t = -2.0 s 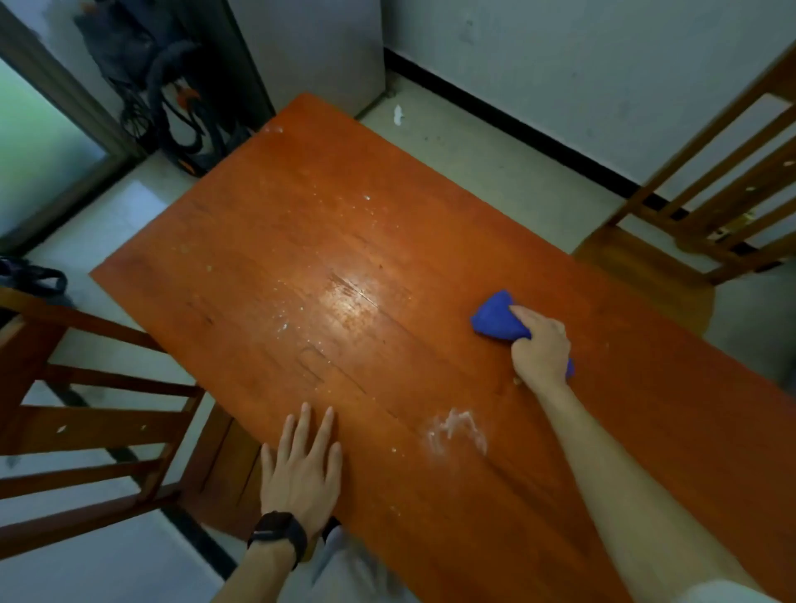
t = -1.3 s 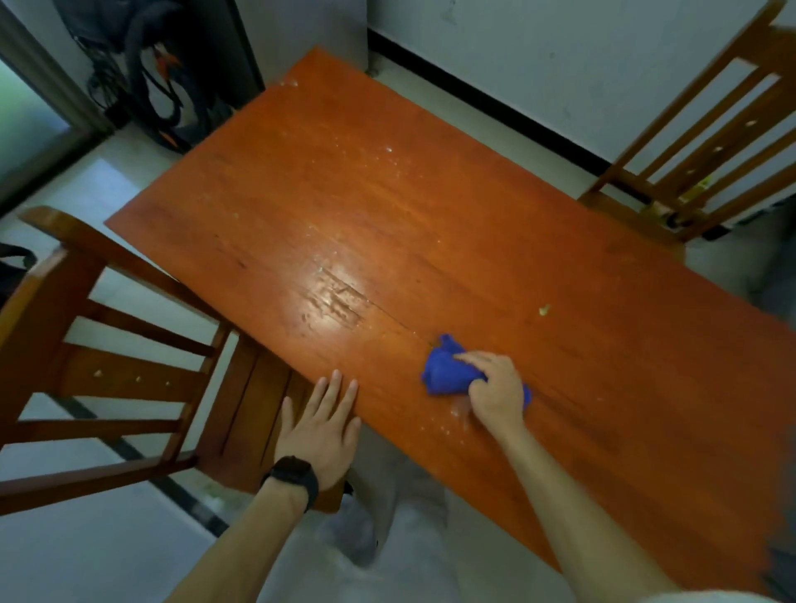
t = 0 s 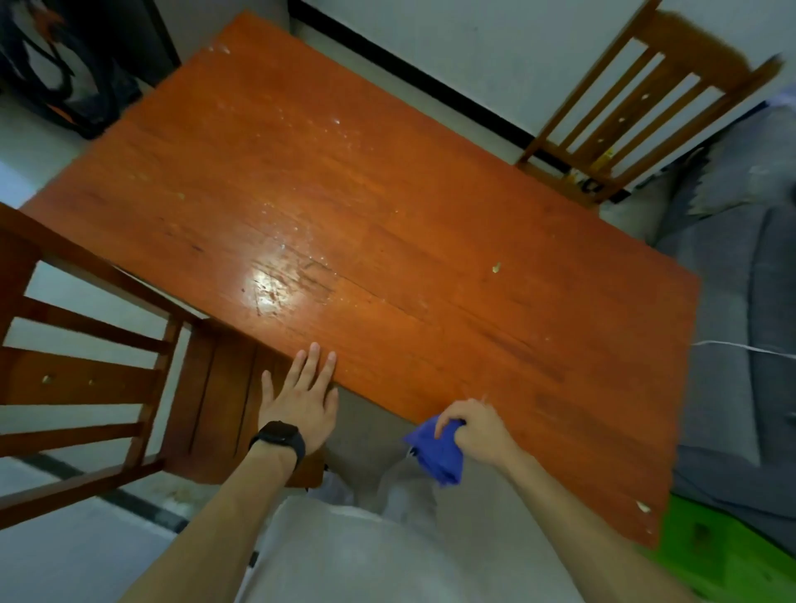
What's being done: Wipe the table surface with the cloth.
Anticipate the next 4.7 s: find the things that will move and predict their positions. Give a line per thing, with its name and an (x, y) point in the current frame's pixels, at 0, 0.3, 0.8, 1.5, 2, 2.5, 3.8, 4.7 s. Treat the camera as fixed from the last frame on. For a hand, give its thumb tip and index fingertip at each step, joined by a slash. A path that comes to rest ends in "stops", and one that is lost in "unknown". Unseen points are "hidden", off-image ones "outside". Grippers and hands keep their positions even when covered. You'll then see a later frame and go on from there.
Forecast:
blue cloth: (437, 450) (478, 324) (535, 445) (529, 419) (456, 351) (640, 408) (726, 418) (702, 313)
left hand: (333, 384)/(330, 348) (336, 387)/(331, 349) (338, 391)/(331, 351) (346, 397)/(333, 355) (383, 396)/(375, 357) (421, 404)/(421, 367) (552, 399)/(546, 368) (602, 363)/(563, 350)
right hand: (469, 439)/(437, 441) (494, 355)/(483, 324) (552, 460)/(534, 442) (537, 467)/(547, 418) (465, 382)/(463, 338) (615, 429)/(652, 410) (710, 450)/(731, 414) (725, 353)/(699, 321)

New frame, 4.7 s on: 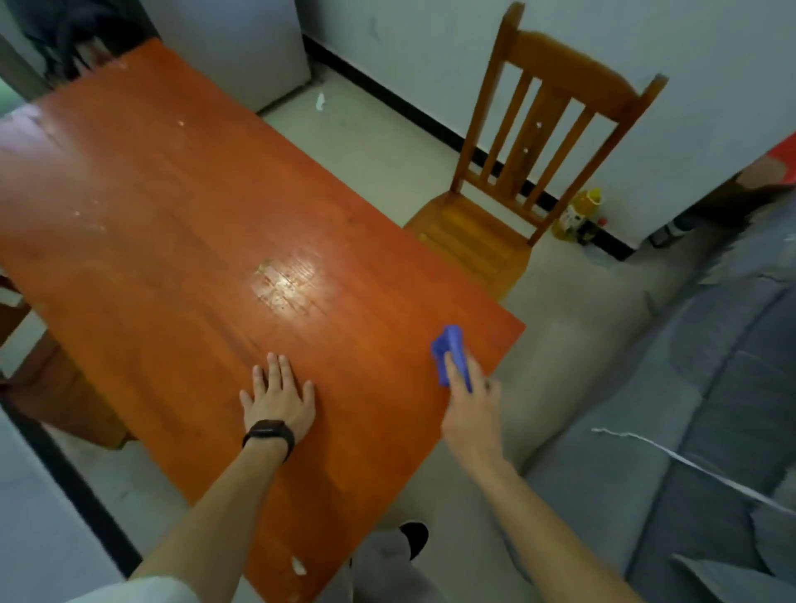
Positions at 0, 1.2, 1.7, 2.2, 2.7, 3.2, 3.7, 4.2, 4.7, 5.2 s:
blue cloth: (450, 354) (383, 198) (594, 148) outside outside outside outside outside (280, 52) (290, 146)
left hand: (311, 382)/(281, 358) (334, 318)/(305, 318) (537, 203)/(513, 198) outside outside outside outside (355, 31)/(339, 47) (331, 105)/(322, 125) (318, 163)/(309, 190)
right hand: (462, 409)/(450, 364) (410, 221)/(389, 201) (612, 152)/(587, 140) outside outside outside outside outside (289, 40)/(278, 55) (301, 119)/(290, 140)

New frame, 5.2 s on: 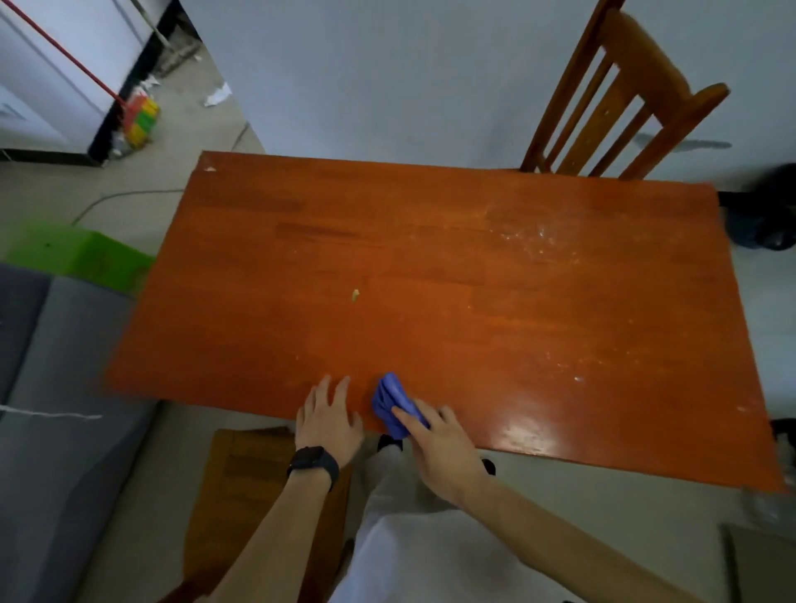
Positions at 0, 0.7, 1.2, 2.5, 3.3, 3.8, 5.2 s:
blue cloth: (394, 404) (414, 330) (263, 321) (504, 395) (743, 425) (612, 387) (601, 404)
left hand: (356, 409)/(345, 374) (283, 365)/(278, 339) (250, 367)/(239, 339) (450, 380)/(441, 345) (517, 391)/(497, 352) (532, 390)/(496, 350) (502, 405)/(470, 364)
right hand: (417, 456)/(400, 412) (423, 378)/(418, 348) (292, 350)/(271, 317) (522, 440)/(507, 416) (750, 476)/(746, 425) (649, 429)/(623, 391) (633, 455)/(615, 412)

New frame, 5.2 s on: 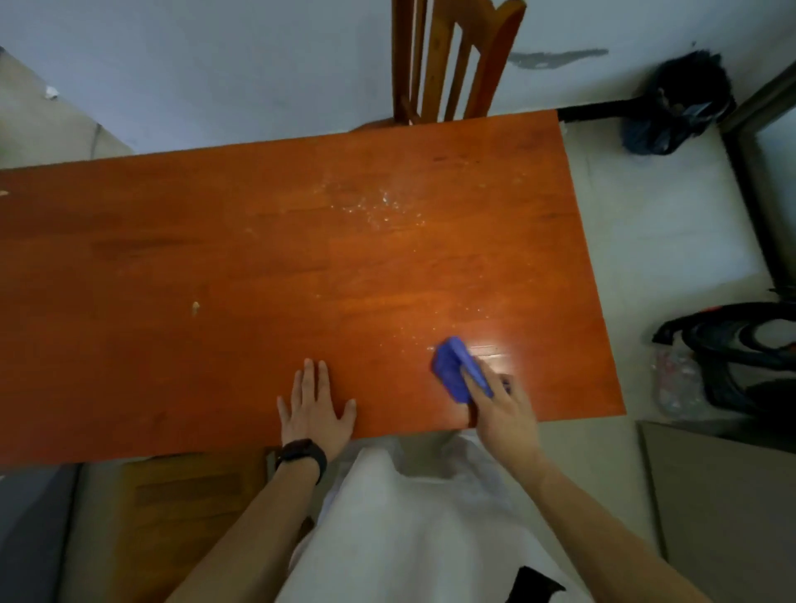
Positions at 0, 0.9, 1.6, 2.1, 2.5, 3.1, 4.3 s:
blue cloth: (456, 368) (454, 311) (496, 325) (402, 345) (616, 271) (652, 286) (333, 346)
left hand: (353, 395)/(319, 359) (253, 384)/(218, 357) (297, 362)/(279, 327) (355, 364)/(335, 331) (430, 352)/(394, 322) (433, 359)/(394, 324) (287, 369)/(254, 344)
right hand: (488, 412)/(468, 374) (455, 354)/(461, 317) (497, 379)/(498, 347) (439, 377)/(416, 347) (609, 315)/(624, 276) (645, 321)/(651, 289) (373, 377)/(346, 344)

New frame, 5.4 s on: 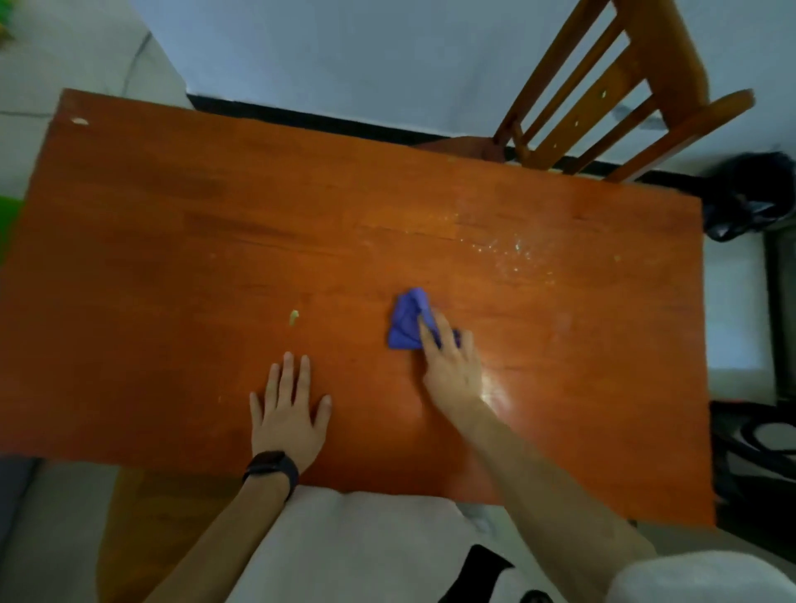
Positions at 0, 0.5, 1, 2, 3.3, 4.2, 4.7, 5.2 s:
blue cloth: (413, 321) (411, 347) (626, 319) (663, 333) (711, 466) (719, 500) (454, 360) (502, 261)
left hand: (325, 395)/(301, 358) (390, 379)/(374, 342) (507, 376)/(475, 332) (540, 389)/(529, 339) (588, 454)/(576, 374) (486, 502)/(483, 435) (405, 382)/(376, 339) (382, 312)/(357, 282)
right hand: (438, 367)/(424, 329) (429, 397)/(411, 350) (618, 367)/(624, 319) (665, 382)/(665, 341) (704, 513)/(720, 474) (679, 529)/(718, 503) (469, 408)/(460, 362) (513, 301)/(501, 270)

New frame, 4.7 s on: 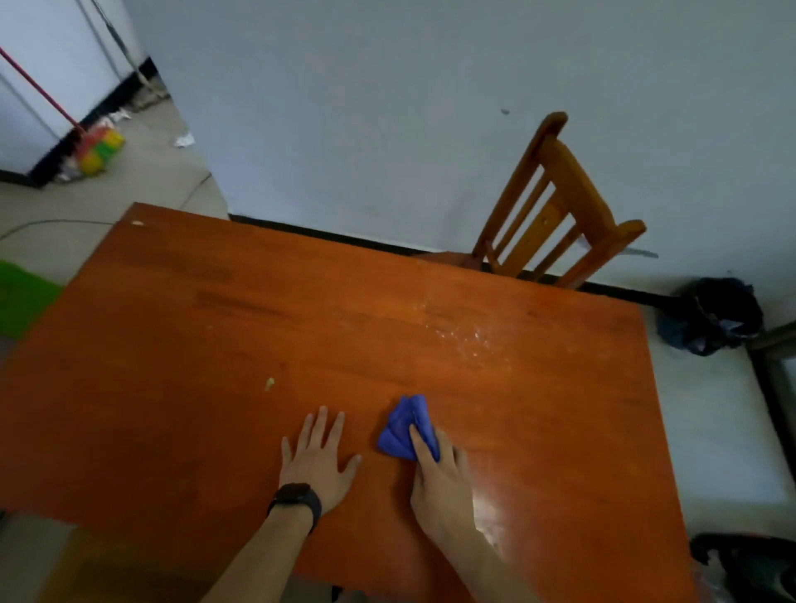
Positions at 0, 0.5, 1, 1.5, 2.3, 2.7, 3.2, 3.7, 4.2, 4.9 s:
blue cloth: (408, 429) (459, 343) (303, 340) (404, 289) (342, 241) (405, 255) (319, 307) (509, 321) (600, 356) (674, 389)
left hand: (359, 448)/(338, 405) (347, 382)/(329, 354) (275, 368)/(254, 344) (220, 350)/(205, 331) (223, 351)/(204, 329) (224, 351)/(207, 330) (230, 352)/(213, 331) (357, 341)/(347, 316) (365, 339)/(349, 316) (481, 356)/(470, 329)
right hand: (420, 481)/(413, 431) (468, 379)/(460, 352) (320, 382)/(302, 341) (405, 323)/(401, 285) (347, 277)/(341, 240) (400, 287)/(404, 254) (322, 344)/(316, 319) (498, 354)/(505, 318) (598, 393)/(588, 365) (662, 420)/(661, 388)

